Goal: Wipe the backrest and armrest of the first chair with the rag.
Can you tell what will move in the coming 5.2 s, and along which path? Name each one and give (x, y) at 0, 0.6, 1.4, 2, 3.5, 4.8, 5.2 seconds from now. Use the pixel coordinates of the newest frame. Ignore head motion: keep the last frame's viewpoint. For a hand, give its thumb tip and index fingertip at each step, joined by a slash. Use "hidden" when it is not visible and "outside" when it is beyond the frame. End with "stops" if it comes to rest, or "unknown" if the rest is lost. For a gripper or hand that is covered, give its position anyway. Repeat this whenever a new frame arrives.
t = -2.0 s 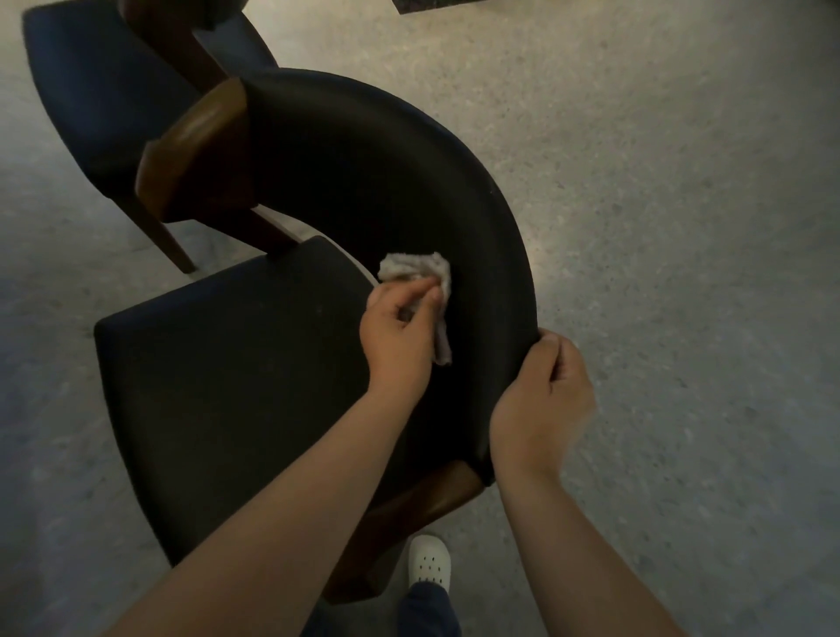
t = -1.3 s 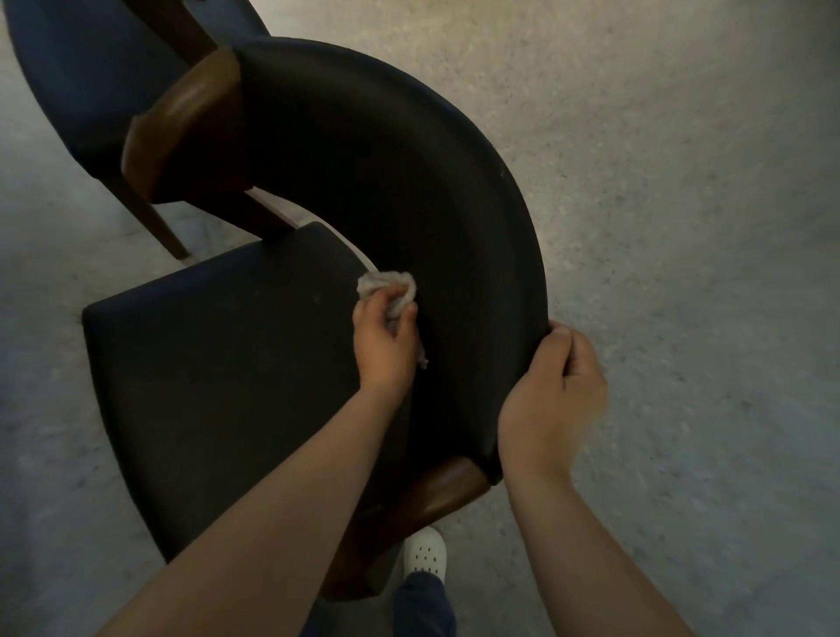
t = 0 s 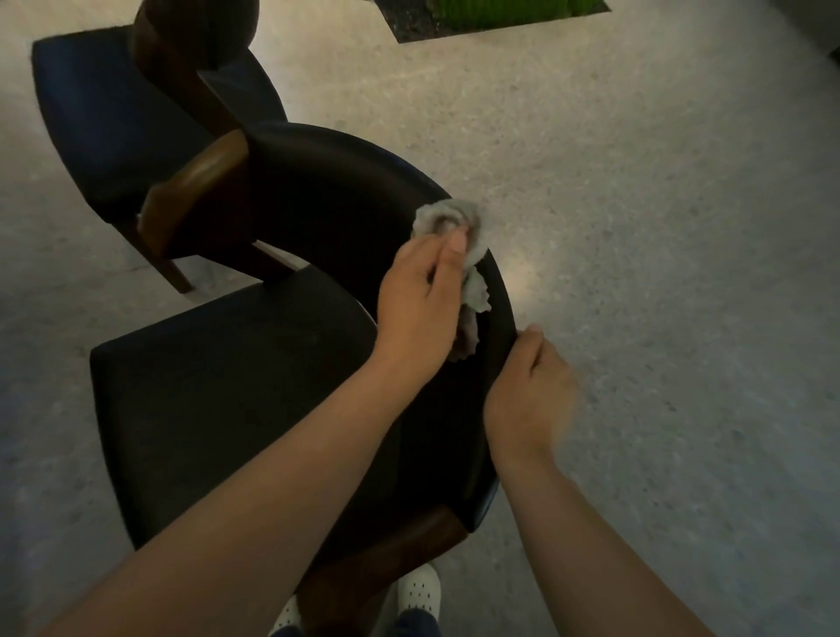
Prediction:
light gray rag: (458, 256) (471, 267) (443, 298) (411, 325) (395, 296) (402, 287) (424, 255)
left hand: (457, 239)/(475, 241) (485, 245)/(468, 228) (437, 275)/(437, 272) (404, 306)/(405, 299) (383, 264)/(384, 255) (395, 253)/(389, 255) (429, 245)/(425, 250)
right hand: (540, 331)/(504, 364) (536, 331)/(504, 371) (536, 332)/(502, 371) (535, 334)/(503, 371) (516, 292)/(488, 341) stops

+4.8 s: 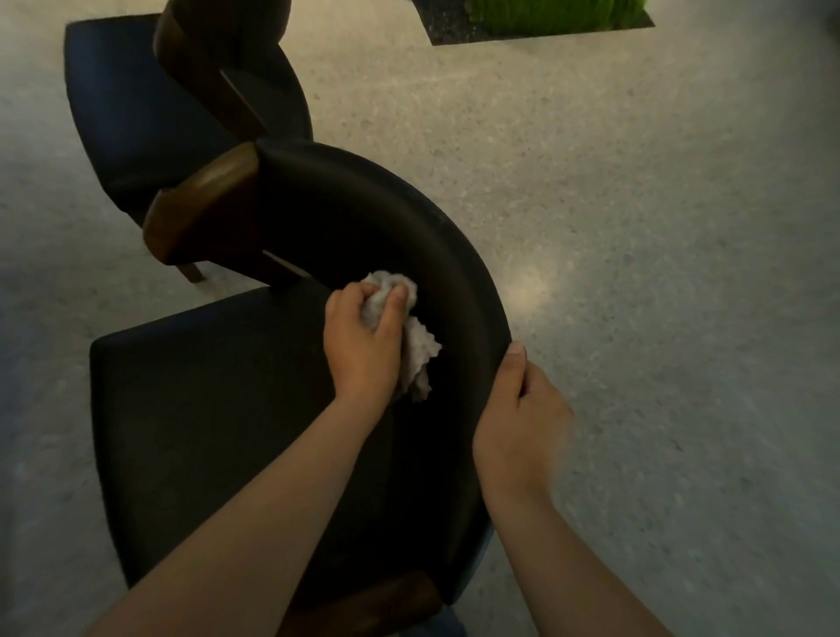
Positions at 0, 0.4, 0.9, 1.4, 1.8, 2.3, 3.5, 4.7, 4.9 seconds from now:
light gray rag: (403, 323) (429, 294) (403, 332) (377, 371) (371, 393) (363, 326) (418, 231) (416, 224) (390, 277)
left hand: (399, 287)/(393, 289) (435, 283)/(431, 290) (407, 316)/(405, 317) (367, 344)/(362, 339) (362, 365)/(353, 357) (357, 296)/(354, 293) (433, 204)/(417, 217) (434, 207)/(417, 212) (380, 248)/(384, 261)
right hand: (520, 348)/(487, 394) (520, 349)/(488, 396) (518, 347)/(485, 397) (519, 345)/(492, 406) (521, 346)/(490, 405) (510, 278)/(491, 331) (505, 289)/(491, 333) stops

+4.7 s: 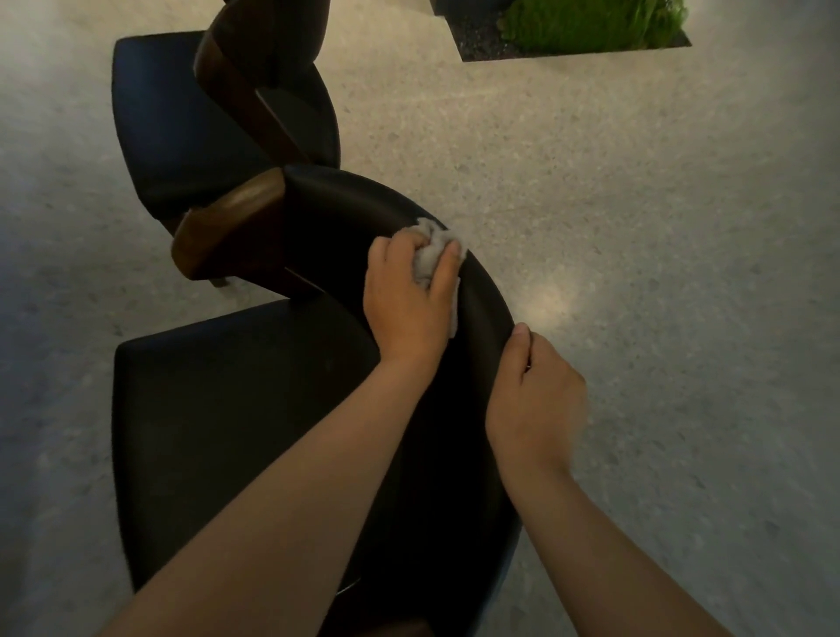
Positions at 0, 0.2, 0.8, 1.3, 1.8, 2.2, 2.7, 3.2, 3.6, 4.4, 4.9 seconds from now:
light gray rag: (437, 259) (408, 308) (404, 321) (390, 324) (464, 266) (408, 328) (407, 329) (374, 343) (383, 303) (406, 242) (418, 236)
left hand: (456, 244)/(439, 247) (400, 278)/(403, 292) (391, 295)/(400, 307) (386, 309)/(383, 304) (494, 259)/(470, 254) (397, 291)/(392, 298) (403, 303)/(404, 309) (368, 321)/(361, 317) (382, 280)/(376, 277) (407, 212)/(402, 228) (424, 213)/(412, 221)
right hand: (526, 331)/(506, 375) (522, 328)/(505, 375) (525, 328)/(509, 380) (526, 327)/(511, 381) (527, 329)/(511, 378) (525, 330)/(505, 379) (525, 331)/(504, 379) (524, 328)/(507, 382) (512, 276)/(498, 314) (504, 277)/(492, 326) (506, 279)/(495, 323)

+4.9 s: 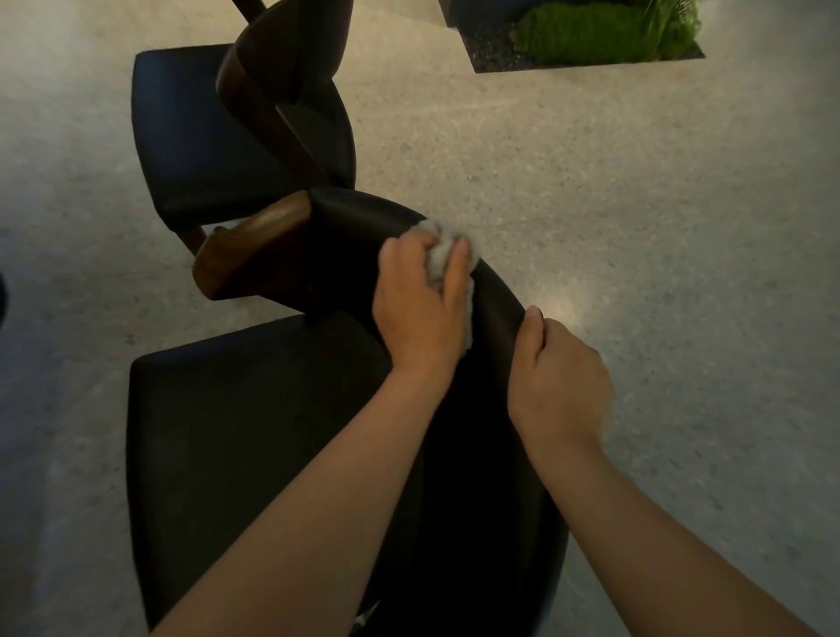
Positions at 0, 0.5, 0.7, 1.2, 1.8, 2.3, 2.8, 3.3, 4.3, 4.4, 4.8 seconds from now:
light gray rag: (449, 265) (424, 314) (421, 330) (404, 368) (417, 295) (427, 244) (396, 293) (421, 265) (413, 370) (398, 319) (401, 337)
left hand: (457, 242)/(443, 250) (418, 290)/(422, 308) (410, 306)/(414, 318) (389, 345)/(395, 350) (420, 267)/(414, 267) (435, 218)/(420, 212) (393, 261)/(386, 264) (431, 241)/(422, 247) (388, 333)/(392, 335) (392, 300)/(388, 298) (396, 327)/(398, 317)

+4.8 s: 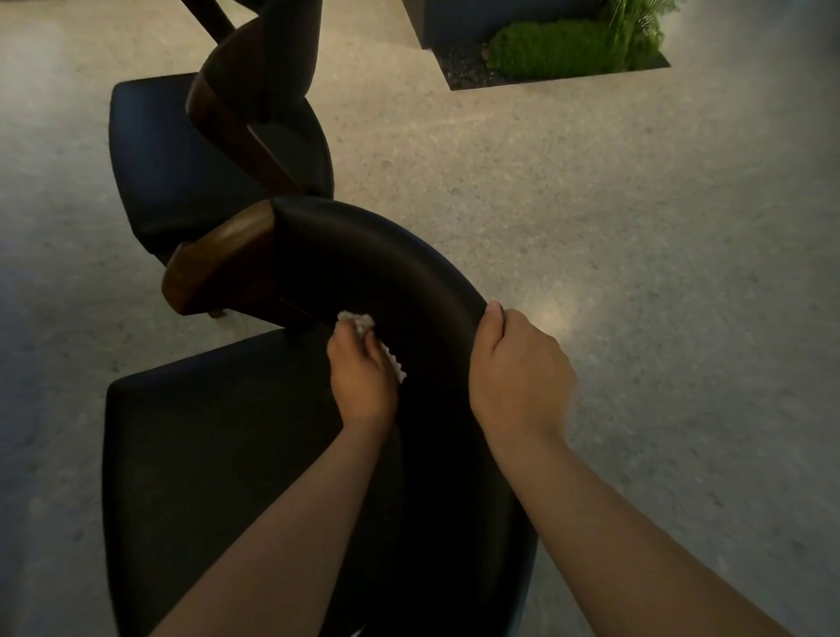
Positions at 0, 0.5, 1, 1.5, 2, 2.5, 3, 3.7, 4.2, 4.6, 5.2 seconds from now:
light gray rag: (373, 341) (364, 353) (336, 281) (350, 205) (349, 279) (365, 274) (360, 311) (347, 338) (361, 230) (336, 253) (328, 224)
left hand: (368, 332)/(369, 322) (353, 328)/(351, 317) (325, 253)/(328, 254) (356, 192)/(348, 188) (327, 244)/(326, 252) (336, 228)/(335, 246) (326, 283)/(335, 292) (315, 305)/(322, 312) (346, 182)/(335, 195) (303, 211)/(305, 227) (307, 186)/(297, 193)
right hand: (499, 303)/(488, 338) (498, 303)/(489, 339) (459, 245)/(450, 278) (438, 246)/(434, 278) (437, 246)/(434, 276) (437, 250)/(433, 278) stops

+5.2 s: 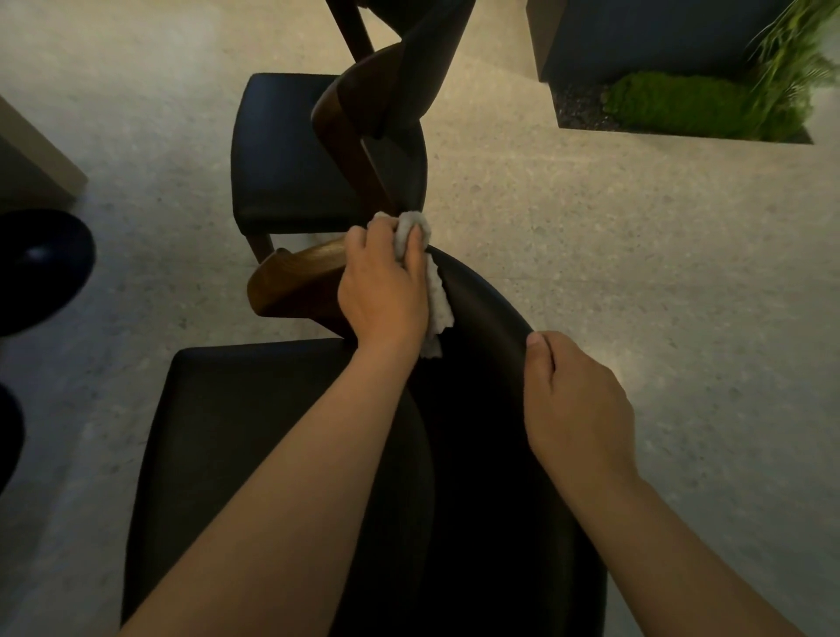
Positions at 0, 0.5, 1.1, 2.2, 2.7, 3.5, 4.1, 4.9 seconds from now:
light gray rag: (423, 269) (388, 352) (389, 333) (356, 306) (362, 298) (354, 272) (273, 321) (284, 403)
left hand: (413, 228)/(400, 231) (361, 312)/(367, 326) (386, 319)/(368, 296) (367, 300)/(361, 290) (354, 299)/(360, 283) (354, 252)/(345, 248) (245, 263)/(258, 277) (268, 358)/(272, 346)
right hand: (538, 335)/(524, 361) (505, 293)/(494, 319) (496, 295)/(494, 316) (492, 300)/(498, 320) (490, 302)/(498, 323) (488, 302)/(497, 321) (415, 272)/(441, 244) (381, 332)/(396, 283)

